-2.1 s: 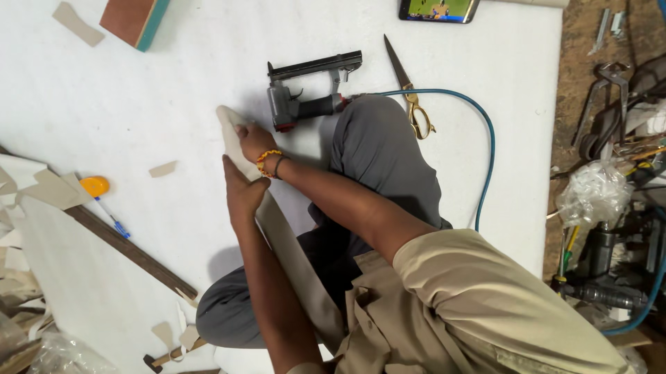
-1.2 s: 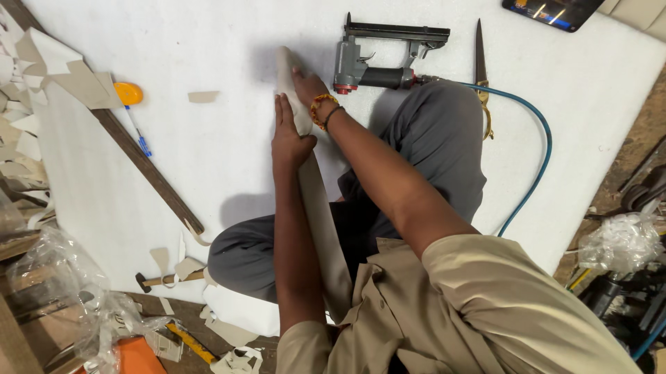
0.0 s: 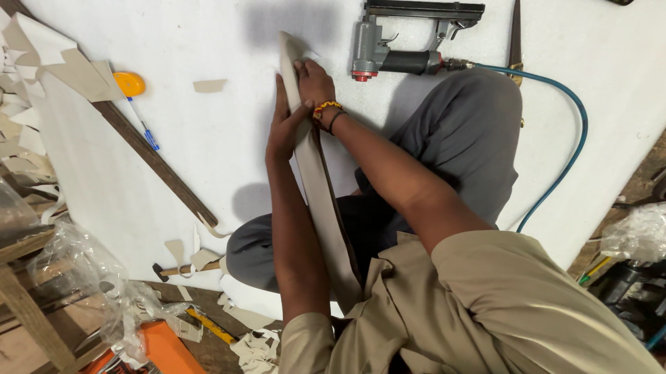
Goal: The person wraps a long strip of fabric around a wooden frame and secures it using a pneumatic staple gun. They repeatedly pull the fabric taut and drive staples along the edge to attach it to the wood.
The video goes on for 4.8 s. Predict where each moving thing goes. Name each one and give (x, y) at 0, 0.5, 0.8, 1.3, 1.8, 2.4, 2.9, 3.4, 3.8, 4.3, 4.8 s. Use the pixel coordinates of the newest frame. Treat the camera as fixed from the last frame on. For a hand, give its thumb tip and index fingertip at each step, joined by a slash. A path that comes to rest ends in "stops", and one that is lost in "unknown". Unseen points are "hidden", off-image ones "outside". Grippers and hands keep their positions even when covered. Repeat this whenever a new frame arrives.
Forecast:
pneumatic staple gun: (408, 44) (408, 44) (408, 44) (408, 44) (408, 44) (408, 44) (374, 16) (304, 46) (303, 45) (307, 40) (355, 21)
left hand: (310, 103)/(280, 76) (312, 85)/(288, 51) (289, 79)/(284, 59) (311, 87)/(305, 53) (299, 101)/(283, 62) (295, 92)/(279, 65) (292, 80)/(279, 59) (292, 86)/(280, 68) (286, 97)/(277, 69) (289, 90)/(282, 66) (288, 72)/(240, 64)
right hand: (295, 56)/(295, 66) (300, 49)/(296, 48) (300, 43)/(298, 48) (293, 43)/(289, 38) (277, 42)/(279, 53) (336, 50)/(343, 44) (379, 35)/(382, 6) (316, 53)/(311, 35) (315, 52)/(316, 40) (318, 49)/(311, 22) (302, 58)/(303, 48)

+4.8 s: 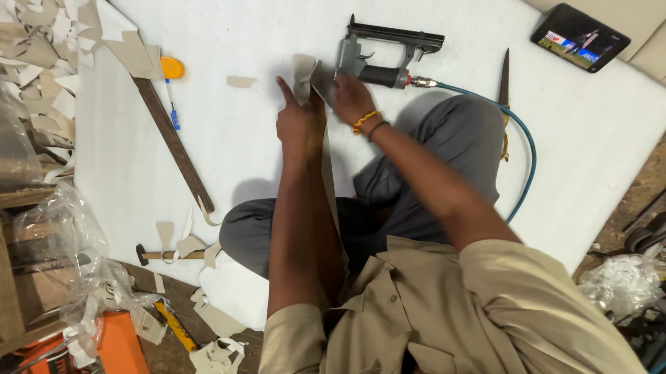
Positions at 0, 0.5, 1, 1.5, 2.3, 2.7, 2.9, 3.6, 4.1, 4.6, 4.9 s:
wooden board wrapped in beige fabric: (321, 185) (319, 182) (330, 179) (335, 180) (333, 182) (329, 185) (333, 186) (324, 187) stops
pneumatic staple gun: (383, 56) (383, 56) (383, 56) (383, 56) (383, 56) (383, 56) (383, 56) (361, 54) (338, 80) (339, 77) (335, 84)
left hand: (317, 92)/(277, 79) (318, 110)/(282, 83) (331, 137)/(301, 104) (334, 145)/(311, 111) (336, 146)/(323, 96) (337, 139)/(312, 98) (340, 151)/(314, 99) (331, 145)/(305, 96) (331, 145)/(306, 102) (330, 144)/(308, 98) (329, 142)/(310, 105)
right hand: (331, 84)/(333, 76) (297, 87)/(305, 97) (312, 75)/(322, 92) (323, 79)/(329, 92) (331, 86)/(329, 99) (315, 93)/(316, 103) (327, 85)/(333, 93) (364, 69)/(358, 43) (346, 90)/(347, 86) (350, 85)/(344, 77) (347, 93)/(342, 87)

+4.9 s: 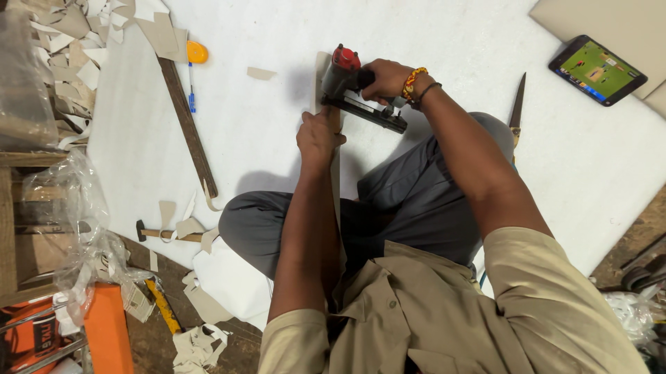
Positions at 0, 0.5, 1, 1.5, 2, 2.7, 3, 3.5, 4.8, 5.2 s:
pneumatic staple gun: (356, 85) (377, 30) (397, 56) stops
left hand: (342, 143)/(328, 105) (344, 141)/(330, 94) (313, 118)/(301, 107) (350, 165)/(315, 127) (347, 161)/(324, 128) (350, 145)/(324, 110) (350, 152)/(328, 116) (360, 157)/(330, 118) (351, 150)/(352, 104) (353, 160)/(339, 111)
right hand: (366, 97)/(362, 91) (383, 58)/(394, 29) (383, 74)/(381, 60) (334, 105)/(337, 116) (333, 108)/(344, 116) (342, 84)/(342, 108) (347, 86)/(347, 104) (355, 101)/(354, 121) (353, 111)/(347, 114) (366, 82)/(370, 93)

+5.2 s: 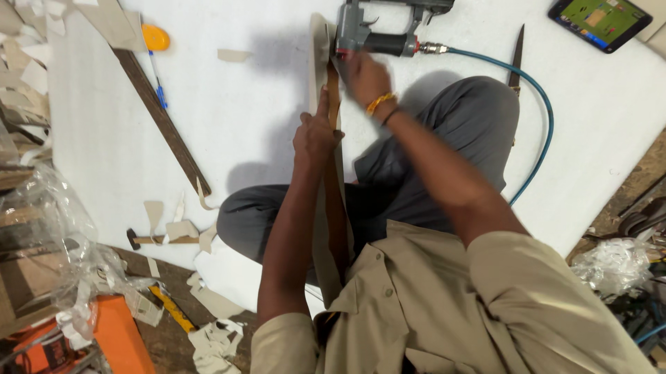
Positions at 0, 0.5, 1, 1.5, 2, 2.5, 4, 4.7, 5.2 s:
wooden board wrapped in beige fabric: (331, 166) (326, 164) (328, 162) (328, 161) (325, 162) (328, 163) (325, 159) (308, 133) (300, 130)
pneumatic staple gun: (387, 25) (379, 17) (353, 61) (363, 40) (408, 21) (404, 30) stops
left hand: (343, 137)/(321, 86) (339, 133)/(321, 83) (338, 128)/(321, 85) (335, 128)/(321, 82) (328, 103)/(295, 75) (337, 145)/(310, 107) (337, 128)/(314, 84) (311, 82)/(314, 81) (309, 94)/(301, 82)
right hand: (348, 49)/(352, 62) (378, 35)/(384, 7) (365, 69)/(360, 61) (359, 52)/(361, 24) (368, 55)/(368, 40) (324, 90)/(330, 93) (304, 79)/(317, 66) (314, 55)/(311, 73) (313, 56)/(309, 72)

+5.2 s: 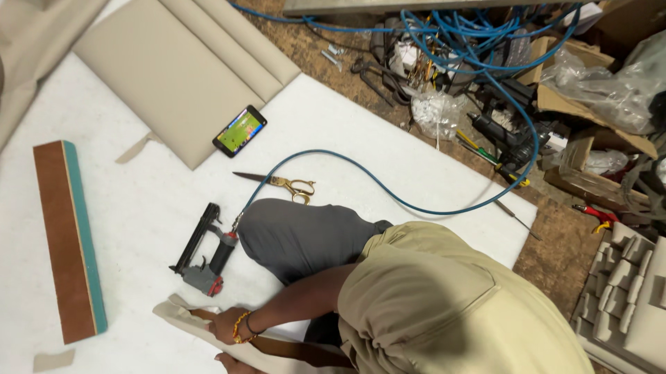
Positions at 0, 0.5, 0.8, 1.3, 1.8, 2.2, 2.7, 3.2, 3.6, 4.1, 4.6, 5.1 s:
wooden board wrapped in beige fabric: (260, 351) (278, 348) (281, 336) (273, 329) (279, 337) (275, 330) (289, 336) (292, 330) (280, 329) (275, 323) (280, 326) (278, 342)
left hand: (233, 334)/(227, 335) (267, 339)/(241, 355) (251, 337)/(253, 342) (258, 332)/(253, 334) (257, 323)/(227, 356) (260, 322)/(234, 346) (271, 316)/(235, 348) (278, 311)/(222, 323) (243, 318)/(214, 330) (210, 326)/(207, 316) (239, 308)/(215, 309) (245, 334)/(223, 328)
right hand: (199, 327)/(215, 330) (203, 331)/(210, 328) (205, 328)/(223, 323) (239, 330)/(220, 325) (201, 326)/(220, 323) (200, 323)/(221, 320) (218, 315)/(238, 318) (237, 300)/(250, 309) (233, 305)/(251, 309) (240, 302)/(254, 308) (245, 311)/(250, 309) (229, 330)/(238, 327)

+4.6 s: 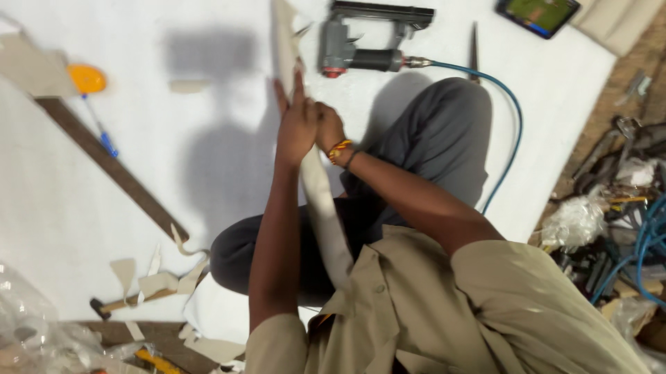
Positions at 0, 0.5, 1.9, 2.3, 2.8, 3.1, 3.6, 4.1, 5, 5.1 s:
wooden board wrapped in beige fabric: (310, 156) (299, 164) (298, 165) (299, 161) (298, 144) (297, 153) (295, 153) (303, 131) (302, 146) (303, 145)
pneumatic staple gun: (373, 39) (373, 39) (320, 86) (328, 16) (367, 21) stops
left hand: (311, 103)/(295, 73) (295, 127)/(285, 97) (284, 107)/(266, 88) (289, 102)/(270, 73) (284, 82)/(250, 66) (290, 115)/(268, 98) (284, 132)/(266, 122) (276, 140)/(274, 128) (266, 124)/(270, 102) (266, 125)/(270, 103)
right hand: (305, 108)/(305, 110) (281, 101)/(285, 108) (328, 97)/(320, 81) (347, 36)/outside (318, 56)/(313, 36) (291, 118)/(297, 98) (288, 118)/(290, 94) (306, 103)/(286, 109) (298, 146)/(292, 100) (302, 152)/(294, 105)

